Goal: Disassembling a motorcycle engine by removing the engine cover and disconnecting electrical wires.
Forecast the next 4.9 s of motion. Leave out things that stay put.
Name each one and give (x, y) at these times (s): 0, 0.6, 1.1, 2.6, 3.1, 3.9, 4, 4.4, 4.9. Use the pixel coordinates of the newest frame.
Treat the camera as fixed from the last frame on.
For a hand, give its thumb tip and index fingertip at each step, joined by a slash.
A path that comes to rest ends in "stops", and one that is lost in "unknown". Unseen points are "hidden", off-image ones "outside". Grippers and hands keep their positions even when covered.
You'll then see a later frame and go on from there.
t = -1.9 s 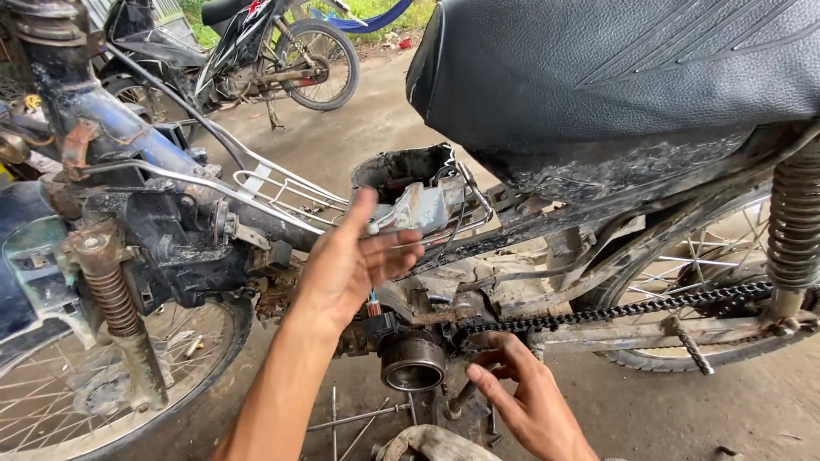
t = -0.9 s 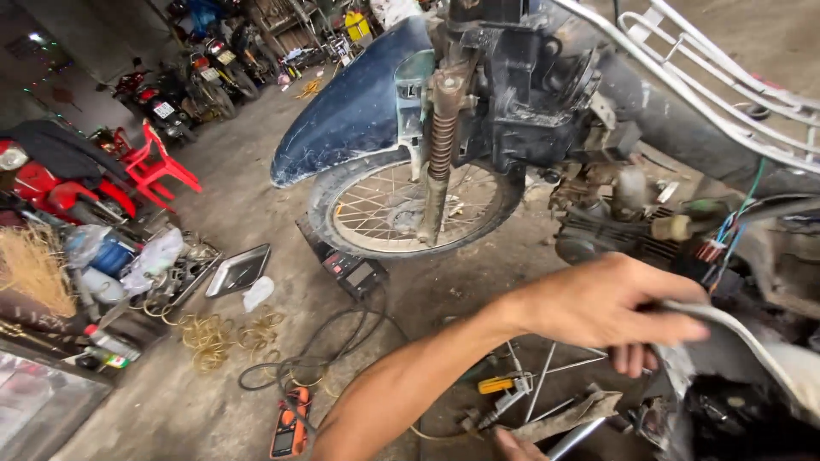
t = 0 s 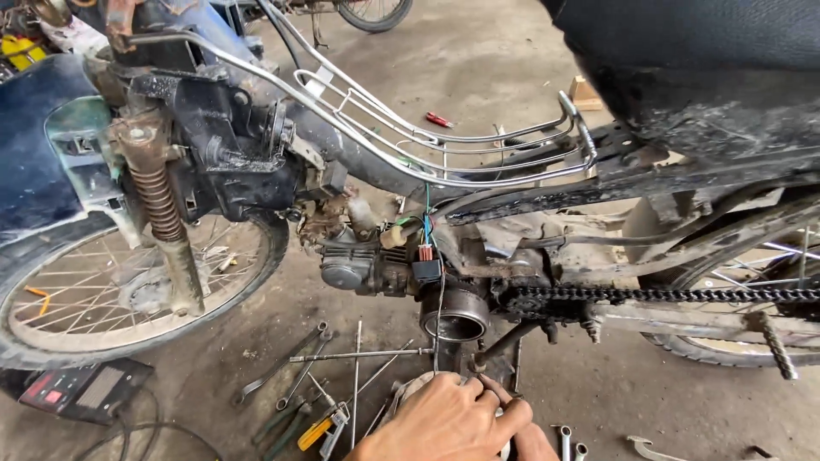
metal engine side cover: (442, 403) (543, 407) (630, 379) (553, 109) (505, 117) (491, 146) (492, 156) (498, 141) (488, 136)
small black ignition module: (427, 271) (422, 262) (364, 212) (363, 241) (364, 248) (367, 249) (369, 253) (383, 244) (367, 246)
left hand: (514, 439)/(511, 403) (440, 262)/(419, 249) (369, 220)/(361, 198) (372, 209)/(378, 216) (380, 220)/(381, 234) (382, 222)/(382, 233) (386, 222)/(387, 235) (395, 216)/(393, 224) (376, 219)/(377, 229)
right hand: (490, 423)/(488, 378) (592, 367)/(587, 354) (791, 352)/(751, 299) outside outside (643, 98)/(677, 78) (645, 123)/(648, 96) (637, 70)/(638, 92) (601, 111)/(673, 90)

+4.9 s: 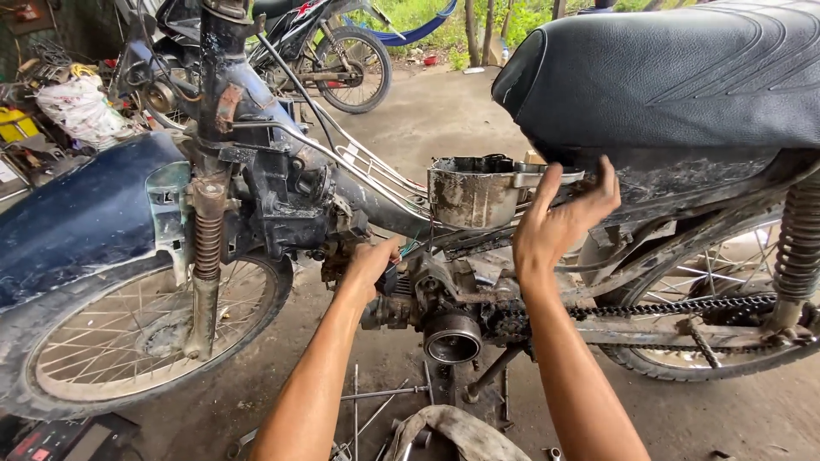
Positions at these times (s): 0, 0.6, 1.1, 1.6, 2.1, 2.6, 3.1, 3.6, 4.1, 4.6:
metal engine side cover: (480, 192) (479, 190) (479, 190) (479, 190) (479, 190) (479, 190) (479, 190) (479, 190) (522, 216) outside
small black ignition module: (387, 278) (352, 292) (319, 305) hidden hidden hidden hidden hidden hidden hidden
left hand: (396, 255)/(395, 264) (409, 262)/(402, 274) (329, 286)/(327, 294) unknown
right hand: (554, 174)/(591, 164) (409, 270)/(411, 264) (440, 248)/(417, 237) (459, 283)/(460, 276) (446, 255)/(448, 254) (433, 261)/(443, 254) (461, 269)/(457, 260) (582, 176)/(546, 196) (613, 216)/(607, 213) (574, 422)/(568, 425)

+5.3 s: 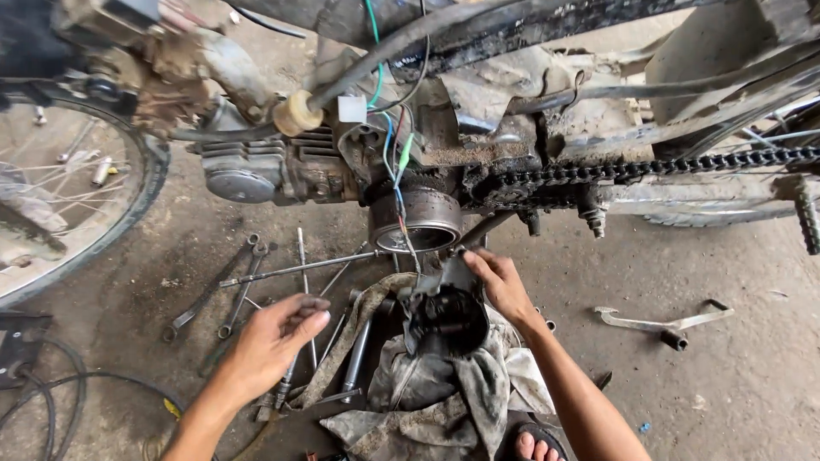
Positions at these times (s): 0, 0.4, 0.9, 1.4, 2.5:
metal engine side cover: (448, 311) (461, 290) (461, 289) (451, 313) (456, 315)
left hand: (323, 323)/(331, 314) (404, 350)/(386, 323) (411, 339)/(392, 320) (375, 313)/(370, 300) (388, 301)/(383, 281)
right hand: (470, 256)/(469, 274) (507, 250)/(497, 248) (505, 255)/(500, 272) (487, 267)/(474, 282) (509, 281)/(486, 282)

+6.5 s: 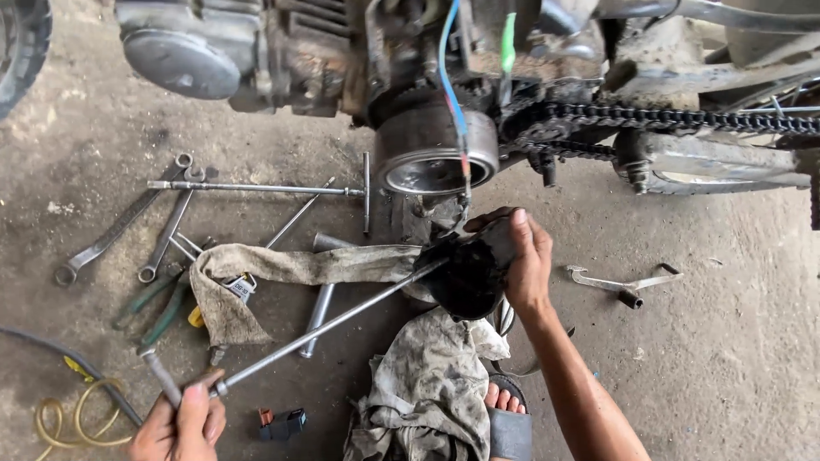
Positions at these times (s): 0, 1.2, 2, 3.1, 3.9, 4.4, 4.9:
long T-handle socket wrench: (314, 333) (324, 335) (313, 310) (324, 289) stops
left hand: (196, 386)/(218, 377) (237, 397)/(236, 367) (177, 334)/(199, 355) (304, 305)/(310, 274) (301, 306)/(306, 272) (315, 308)/(312, 296) (295, 306)/(302, 283)
right hand: (519, 214)/(498, 235) (508, 215)/(481, 235) (479, 260)/(455, 268) (530, 212)/(499, 226) stops

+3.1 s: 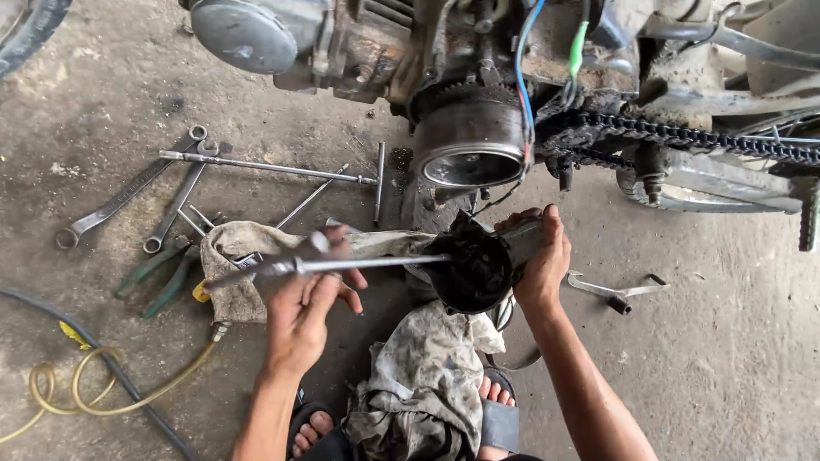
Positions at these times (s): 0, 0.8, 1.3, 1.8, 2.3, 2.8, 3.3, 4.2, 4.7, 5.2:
metal engine side cover: (479, 264) (477, 264) (478, 263) (487, 263) (499, 265) (496, 266) (507, 264) (494, 259) (487, 261) (487, 262)
long T-handle socket wrench: (359, 264) (363, 271) (358, 275) (357, 270) (368, 272) (363, 272) (371, 273) (250, 361) (300, 359) (242, 360)
left hand: (335, 278)/(344, 248) (334, 279)/(340, 247) (345, 282)/(342, 270) (325, 278)/(336, 256) (339, 272)/(349, 265) (329, 273)/(330, 250) (337, 284)/(334, 269) (147, 428)/(166, 393) (249, 364)/(295, 385) (52, 404)/(90, 396)
right hand: (551, 209)/(518, 221) (545, 207)/(513, 222) (547, 206)/(516, 220) (554, 206)/(514, 221) (564, 203)/(518, 223) (560, 207)/(521, 221) (575, 205)/(524, 225) (565, 205)/(520, 220) (562, 210)/(533, 220) (557, 211)/(523, 221)

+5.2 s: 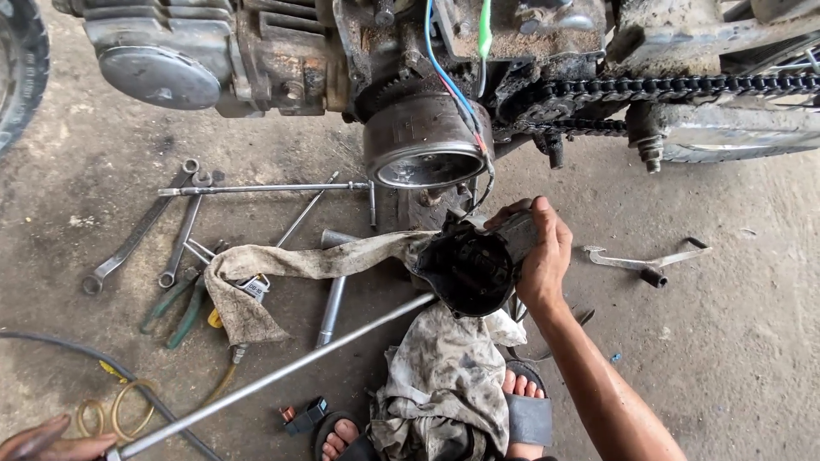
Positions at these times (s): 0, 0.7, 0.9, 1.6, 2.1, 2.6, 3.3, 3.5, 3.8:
metal engine side cover: (473, 264) (465, 261) (464, 262) (462, 269) (460, 266) (451, 271) (477, 264) (477, 272) (483, 268)
long T-handle socket wrench: (263, 380) (346, 337) (364, 353) (360, 371) (376, 387) (335, 382) (345, 350) (319, 356) (321, 353)
left hand: (90, 444)/(125, 432) (226, 379)/(240, 356) (271, 394)/(277, 397) (257, 459)/(261, 422) (313, 457)/(320, 444) (204, 446)/(227, 406) (245, 406)/(268, 390) (155, 380)/(224, 370) (124, 386)/(208, 396)
right hand: (540, 198)/(508, 213) (535, 199)/(507, 210) (535, 199)/(507, 210) (523, 200)/(486, 220) (531, 201)/(508, 209) (525, 213)/(498, 218) (525, 195)/(493, 223) (513, 218)/(487, 240) (493, 223)/(484, 249)

